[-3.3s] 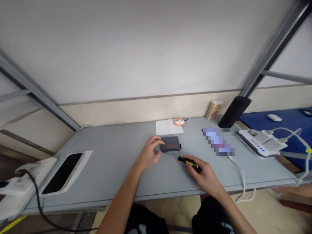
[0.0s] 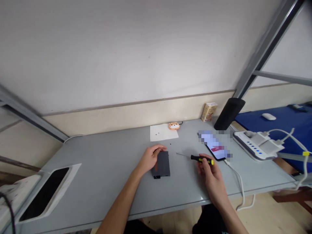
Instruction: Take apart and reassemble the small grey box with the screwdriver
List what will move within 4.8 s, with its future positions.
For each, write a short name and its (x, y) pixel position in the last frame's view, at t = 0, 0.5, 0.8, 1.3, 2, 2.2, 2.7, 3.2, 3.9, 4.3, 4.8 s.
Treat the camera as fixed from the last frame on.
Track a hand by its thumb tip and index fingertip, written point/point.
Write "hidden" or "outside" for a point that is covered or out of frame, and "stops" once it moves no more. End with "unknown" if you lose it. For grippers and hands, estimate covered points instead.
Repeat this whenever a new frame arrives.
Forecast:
black and yellow screwdriver: (194, 160) (194, 160) (192, 160) (191, 161) (191, 146) (188, 147) (184, 138) (179, 128) (181, 127) (182, 127) (188, 124)
small grey box with circuit board: (161, 165) (161, 166) (160, 166) (161, 166) (162, 162) (163, 162) (166, 165) (166, 165) (166, 165) (166, 165) (168, 163)
grey box cover with orange lettering: (162, 164) (162, 166) (161, 165) (162, 166) (163, 161) (163, 161) (166, 164) (166, 164) (166, 164) (166, 164) (168, 161)
left hand: (161, 148)/(166, 150) (166, 153)/(168, 151) (166, 154)/(168, 152) (166, 153)/(169, 152) (159, 149)/(165, 147) (159, 149)/(165, 148) (165, 140)/(166, 141) (160, 135)/(162, 137) (157, 135)/(159, 133) (158, 136)/(160, 134) (169, 175)/(174, 154)

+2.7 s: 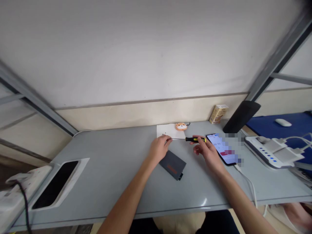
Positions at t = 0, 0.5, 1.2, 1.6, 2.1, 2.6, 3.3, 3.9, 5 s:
black and yellow screwdriver: (193, 139) (188, 128) (189, 128) (190, 127) (198, 125) (190, 130) (188, 133) (178, 138) (185, 132)
small grey box with circuit board: (173, 165) (173, 165) (173, 165) (173, 165) (174, 163) (173, 153) (172, 151) (169, 152) (171, 153)
grey box cover with orange lettering: (173, 164) (173, 164) (173, 164) (173, 164) (175, 161) (172, 152) (173, 150) (175, 149) (186, 148)
left hand: (172, 140)/(173, 140) (168, 134)/(169, 137) (164, 135)/(165, 133) (165, 135)/(166, 134) (177, 175)/(182, 155) (170, 164)/(174, 145) (172, 161)/(173, 141) (171, 164)/(172, 140) (170, 159)/(173, 147)
right hand: (199, 137)/(193, 137) (192, 125)/(187, 128) (192, 123)/(189, 126) (193, 122)/(190, 126) (200, 122)/(198, 124) (185, 129)/(186, 131) (184, 130)/(187, 134) (171, 136)/(174, 139) (180, 130)/(182, 134)

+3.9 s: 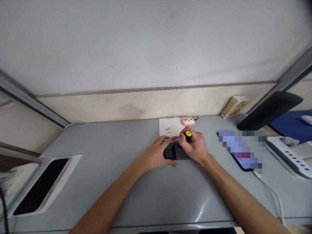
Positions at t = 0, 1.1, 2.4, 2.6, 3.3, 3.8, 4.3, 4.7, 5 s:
black and yellow screwdriver: (187, 137) (196, 131) (195, 129) (194, 129) (192, 130) (195, 128) stops
grey box cover with orange lettering: (183, 151) (196, 150) (193, 149) stops
left hand: (176, 167)/(177, 139) (175, 161)/(179, 146) (174, 160)/(180, 151) stops
right hand: (179, 135)/(181, 139) (190, 127)/(192, 132) (202, 119)/(196, 127) (201, 120)/(196, 128) (199, 119)/(194, 126) (204, 117)/(196, 122) (203, 115)/(195, 122) (202, 116)/(195, 123) (199, 118)/(197, 122)

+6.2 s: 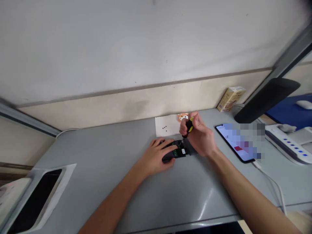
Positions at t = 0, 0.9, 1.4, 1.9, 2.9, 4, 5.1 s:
right hand: (193, 116)/(191, 121) (198, 112)/(192, 120) (194, 113)/(187, 121) (198, 113)/(189, 118) (197, 115)/(190, 127) stops

